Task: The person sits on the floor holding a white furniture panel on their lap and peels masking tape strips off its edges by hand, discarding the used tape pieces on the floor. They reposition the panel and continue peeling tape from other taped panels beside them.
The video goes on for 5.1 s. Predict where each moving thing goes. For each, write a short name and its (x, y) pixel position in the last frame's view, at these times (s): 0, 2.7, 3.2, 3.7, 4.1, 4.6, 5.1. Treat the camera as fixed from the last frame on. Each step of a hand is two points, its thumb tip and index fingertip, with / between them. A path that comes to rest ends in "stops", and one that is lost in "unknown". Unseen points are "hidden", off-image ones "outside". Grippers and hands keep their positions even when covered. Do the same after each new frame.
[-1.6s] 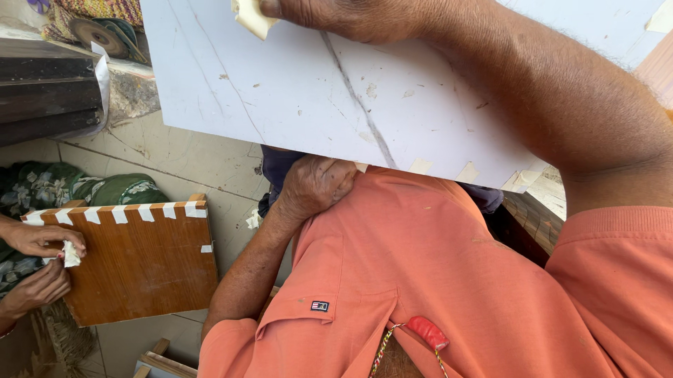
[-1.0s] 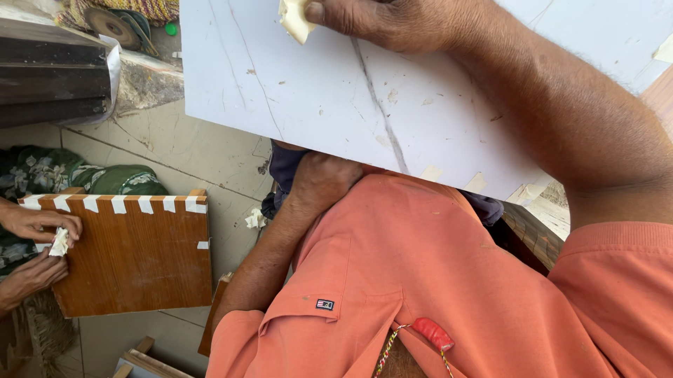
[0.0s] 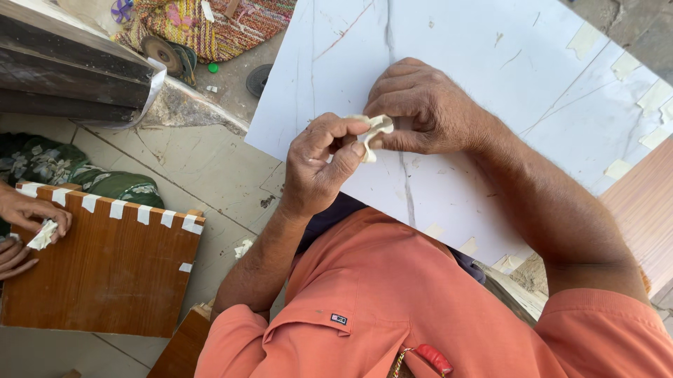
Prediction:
white marble-patterned panel: (468, 110) (411, 83) (418, 82) (414, 96) (472, 99) stops
crumpled masking tape wad: (374, 130) (341, 87) (349, 91) (370, 90) (362, 101) (346, 122) hidden
right hand: (375, 153)/(368, 122) (351, 109)/(341, 87) (352, 114)/(351, 87) (368, 104)/(370, 92) (398, 129)/(400, 112) (432, 108)/(394, 96) (402, 114)/(385, 100)

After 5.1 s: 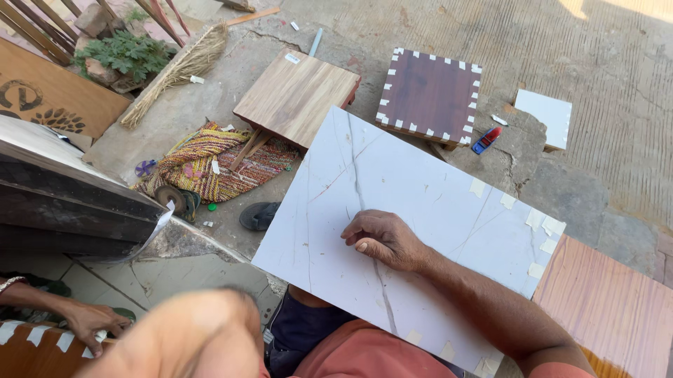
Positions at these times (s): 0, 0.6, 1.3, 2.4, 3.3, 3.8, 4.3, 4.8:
white marble-patterned panel: (410, 236) (407, 237) (399, 231) (387, 205) (388, 224) (391, 230) (391, 236) (391, 239)
masking tape strip: (414, 337) (414, 337) (414, 337) (414, 337) (414, 337) (301, 282) stops
left hand: (276, 286)/(28, 300) (245, 222)/(247, 207) (325, 289)/(318, 269) (297, 169)/(297, 155) (295, 238)/(284, 225) (306, 291)/(301, 282) stops
right hand: (359, 246)/(348, 237) (384, 240)/(379, 213) (480, 178)/(480, 178) (478, 214)/(478, 221) (442, 281)/(449, 257) (393, 321)/(392, 302) stops

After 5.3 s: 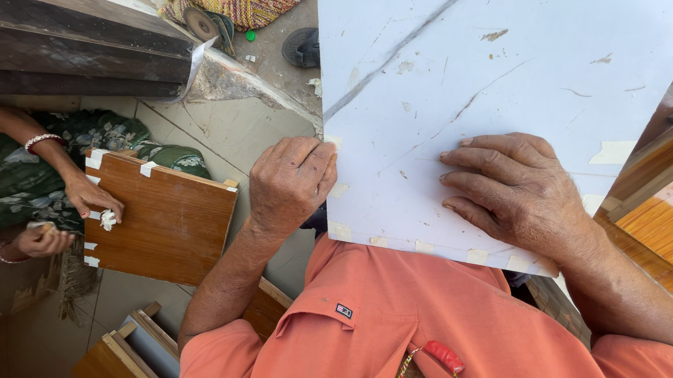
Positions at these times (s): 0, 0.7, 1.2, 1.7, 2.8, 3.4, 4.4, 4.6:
white marble-patterned panel: (478, 84) (479, 64) (476, 34) (493, 24) (480, 37) (454, 51) (471, 89) (472, 92)
masking tape strip: (332, 142) (320, 136) (313, 134) hidden (332, 128) (298, 179) (405, 133) (405, 133)
left hand: (332, 158)/(329, 149) (319, 141)/(314, 137) (310, 134)/(314, 138) (339, 120)/(341, 124) (342, 114)/(335, 118) (335, 161)/(316, 150) (343, 197)/(349, 189) (341, 198)/(351, 188)
right hand: (447, 201)/(452, 182) (454, 195)/(460, 178) (463, 188)/(466, 164) (474, 178)/(476, 156) (475, 187)/(478, 162) (390, 206)/(383, 159) (432, 139)/(444, 130) (430, 140)/(442, 131)

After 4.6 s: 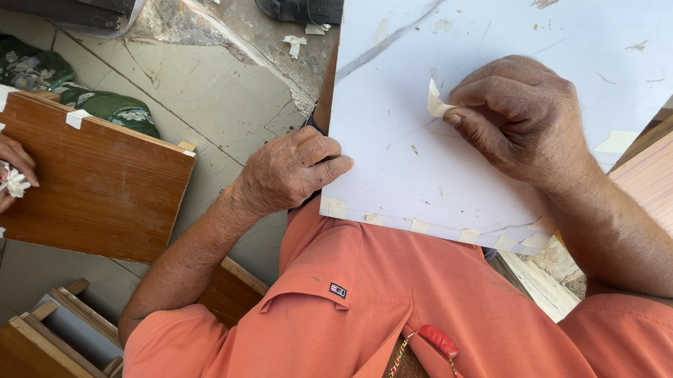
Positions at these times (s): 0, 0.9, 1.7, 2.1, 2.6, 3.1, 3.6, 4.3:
white marble-patterned panel: (494, 68) (486, 75) (488, 80) (489, 73) (489, 71) (487, 70) (479, 69) (480, 59)
masking tape strip: (436, 102) (429, 107) (425, 106) (421, 105) (427, 104) (434, 101) (447, 99) (460, 89)
masking tape strip: (347, 165) hidden hidden hidden hidden hidden (323, 154) hidden
left hand: (334, 170)/(347, 160) (328, 170)/(340, 161) (328, 165)/(340, 157) (336, 165)/(328, 161) (318, 168)/(312, 162) (328, 171)/(335, 159) (312, 158)/(311, 152) (335, 137)/(330, 130)
right hand: (443, 115)/(456, 107) (436, 123)/(452, 114) (433, 123)/(444, 113) (429, 123)/(440, 113) (432, 122)/(447, 110) (439, 118)/(454, 106) (449, 110)/(468, 102) (466, 100)/(485, 94)

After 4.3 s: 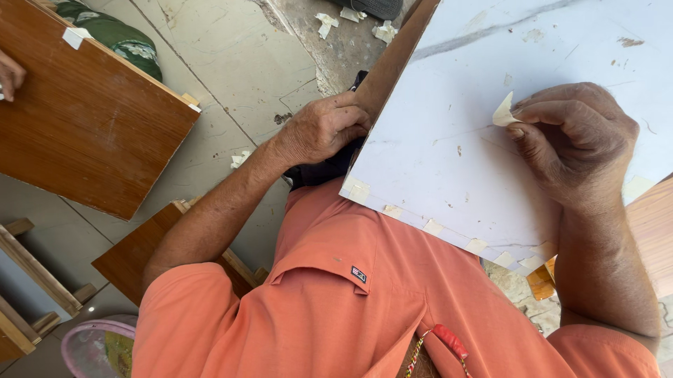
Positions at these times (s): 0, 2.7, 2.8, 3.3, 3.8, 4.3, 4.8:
white marble-patterned panel: (531, 89) (625, 22) (635, 5) (552, 48) (523, 100) (527, 109) (540, 117)
masking tape strip: (504, 112) hidden hidden outside (660, 257) (647, 207) (634, 157)
masking tape strip: (356, 190) (356, 190) (356, 190) (356, 190) (356, 190) outside outside
left hand: (363, 128)/(360, 121) (339, 58)/(355, 36) (331, 1)/outside outside outside outside outside

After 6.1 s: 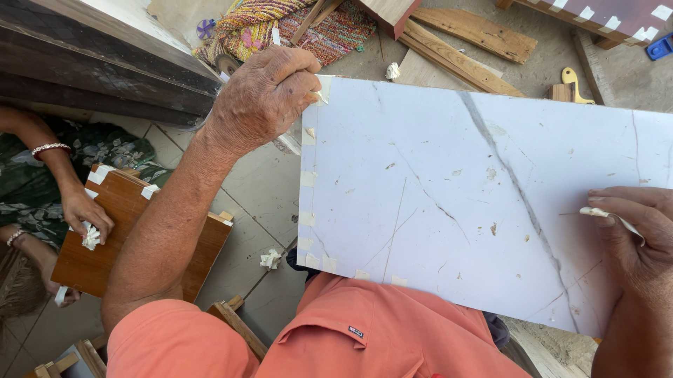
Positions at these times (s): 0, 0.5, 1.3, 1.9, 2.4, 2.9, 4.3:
white marble-patterned panel: (482, 200) (483, 201) (485, 199) (478, 189) (483, 183) (466, 198) (493, 205)
masking tape strip: (594, 212) (596, 210) (551, 167) (561, 157) (565, 155) (503, 154) (413, 169)
masking tape strip: (630, 228) (633, 226) (584, 176) (594, 165) (600, 164) hidden (428, 174)
masking tape strip: (323, 89) (322, 81) (282, 94) (273, 96) (265, 98) (231, 94) (402, 172)
left hand: (318, 99)/(316, 85) (319, 94)/(343, 86) (287, 85)/(287, 85) (289, 90)/(298, 81) (304, 77)/(313, 86) (290, 78)/(283, 78) (324, 87)/(332, 78)
right hand: (600, 209)/(601, 209) (601, 208)/(603, 209) (560, 170)/(561, 163) (564, 160)/(567, 156) (568, 159)/(572, 155) (499, 170)/(503, 138) (418, 178)/(412, 163)

